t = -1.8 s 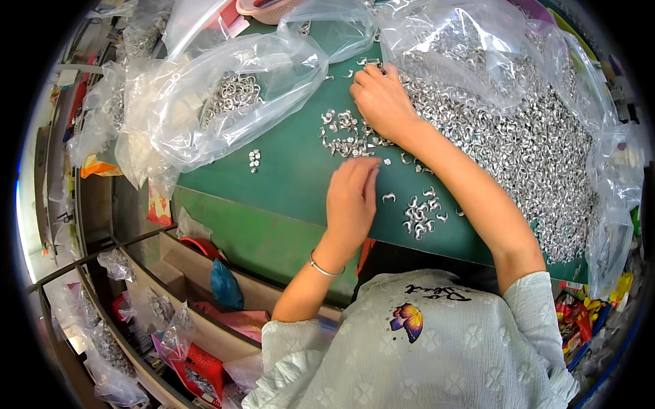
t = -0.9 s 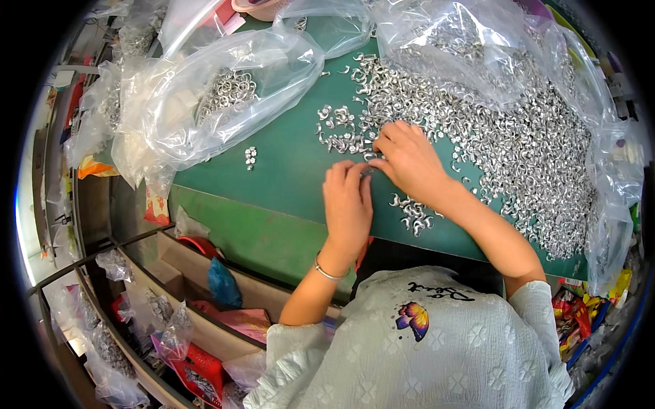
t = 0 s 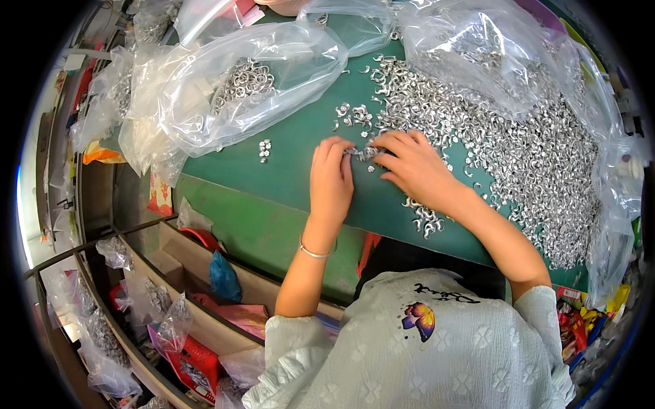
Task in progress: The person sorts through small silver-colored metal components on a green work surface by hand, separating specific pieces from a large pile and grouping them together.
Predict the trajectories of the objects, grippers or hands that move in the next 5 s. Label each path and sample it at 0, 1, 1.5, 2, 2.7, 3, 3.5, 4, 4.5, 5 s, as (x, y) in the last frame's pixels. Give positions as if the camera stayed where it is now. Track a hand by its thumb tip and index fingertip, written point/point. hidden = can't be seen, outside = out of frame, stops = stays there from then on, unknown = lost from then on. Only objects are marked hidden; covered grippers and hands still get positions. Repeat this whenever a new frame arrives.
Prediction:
curved silver metal piece: hidden (337, 150) (321, 145) (322, 152) (322, 152) (322, 152) (322, 152) (322, 152) (325, 157) (308, 163)
small silver metal piece: hidden hidden hidden hidden (348, 110) (348, 110) (348, 110) (348, 110) (348, 110) (346, 133)
left hand: (347, 157)/(349, 145) (340, 170)/(334, 156) (329, 157)/(323, 153) (377, 187)/(376, 172) (336, 173)/(329, 158) (359, 187)/(356, 173) (363, 170)/(359, 154) (393, 178)/(393, 157) (335, 158)/(331, 147) (325, 172)/(312, 152)
right hand: (387, 171)/(381, 161) (373, 160)/(370, 146) (395, 155)/(390, 146) (391, 150)/(384, 132) (384, 144)/(371, 130) (381, 140)/(375, 131) (407, 147)/(408, 141) (394, 153)/(385, 142) (389, 147)/(383, 134) (351, 137)/(355, 136)

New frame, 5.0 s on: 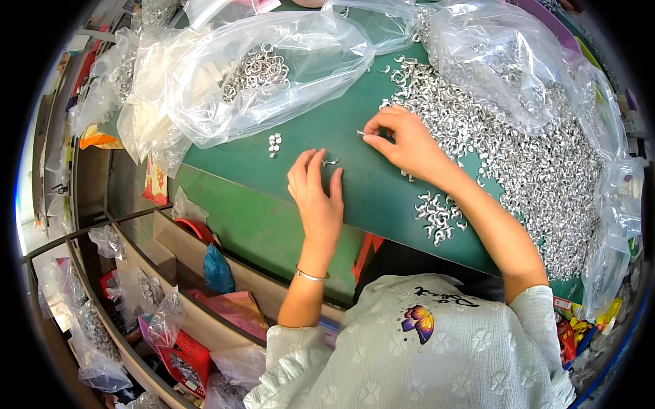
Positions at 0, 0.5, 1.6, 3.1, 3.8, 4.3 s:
small silver metal piece: (361, 133) (368, 165) hidden hidden hidden hidden
left hand: (335, 172)/(324, 150) (361, 172)/(364, 157) (342, 134)/(342, 112) (338, 162)/(336, 147) (392, 189)/(390, 167) (405, 193)/(401, 174)
right hand: (365, 138)/(369, 136) (373, 159)/(377, 171) (404, 120)/(402, 102) (371, 130)/(371, 121) (400, 181)/(399, 154) (414, 205)/(414, 182)

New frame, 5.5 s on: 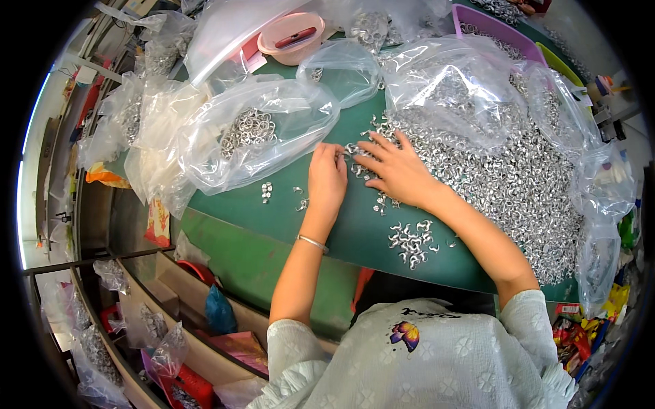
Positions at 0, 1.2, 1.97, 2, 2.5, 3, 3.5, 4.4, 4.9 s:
left hand: (340, 159)/(339, 147) (353, 176)/(354, 156) (345, 183)/(346, 176) (344, 186)/(346, 178) (380, 223)/(384, 208) (357, 197)/(359, 181) (340, 202)/(340, 192) (366, 216)/(357, 202) (341, 214)/(342, 200)
right hand: (370, 175)/(362, 157) (395, 166)/(395, 156) (399, 212)/(399, 205) (401, 214)/(400, 208) (406, 203)/(401, 191) (402, 209)/(408, 202) (366, 208)/(368, 204) (355, 196)/(350, 189) (396, 213)/(394, 204)

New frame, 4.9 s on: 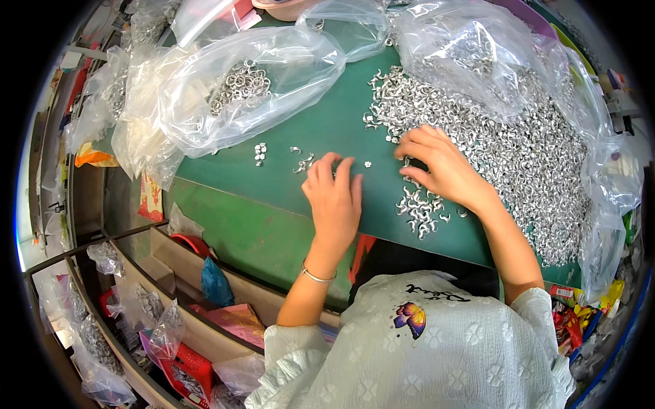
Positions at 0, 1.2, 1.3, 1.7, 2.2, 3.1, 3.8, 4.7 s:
left hand: (344, 176)/(345, 160) (359, 133)/(364, 113) (356, 136)/(359, 116) (330, 158)/(330, 140) (366, 182)/(368, 167) (407, 192)/(413, 175) (405, 173)/(414, 163) (411, 172)/(422, 161)
right hand: (405, 177)/(404, 166) (373, 112)/(371, 104) (374, 113)/(372, 107) (354, 164)/(357, 158) (402, 143)/(401, 136) (429, 173)/(427, 165) (441, 182)/(442, 174) (437, 187)/(440, 184)

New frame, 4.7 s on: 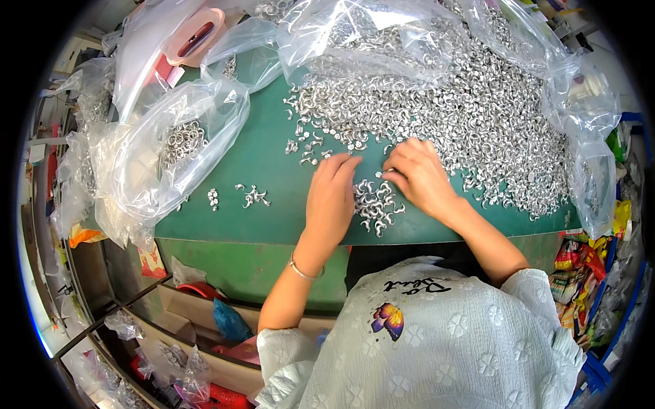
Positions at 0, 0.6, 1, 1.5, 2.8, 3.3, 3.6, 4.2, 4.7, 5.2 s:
small bunch of curved silver metal pieces: (376, 206) (376, 206) (385, 208) (380, 205) (419, 267) (582, 167) hidden hidden hidden hidden
left hand: (353, 171)/(359, 157) (352, 163)/(354, 141) (392, 223)/(386, 186) (377, 212)/(376, 200) (427, 244)/(429, 253) (588, 153)/(586, 153) (572, 182)/(580, 180) (473, 292)/(498, 255) outside (280, 194)/(259, 178)
right hand: (387, 176)/(389, 172) (396, 180)/(395, 176) (415, 201)/(412, 190) (403, 189)/(397, 165) (491, 235)/(501, 225) (569, 205)/(568, 201) (569, 209)/(572, 202) (451, 200)/(469, 163) (379, 197)/(374, 156) (334, 154)/(322, 132)

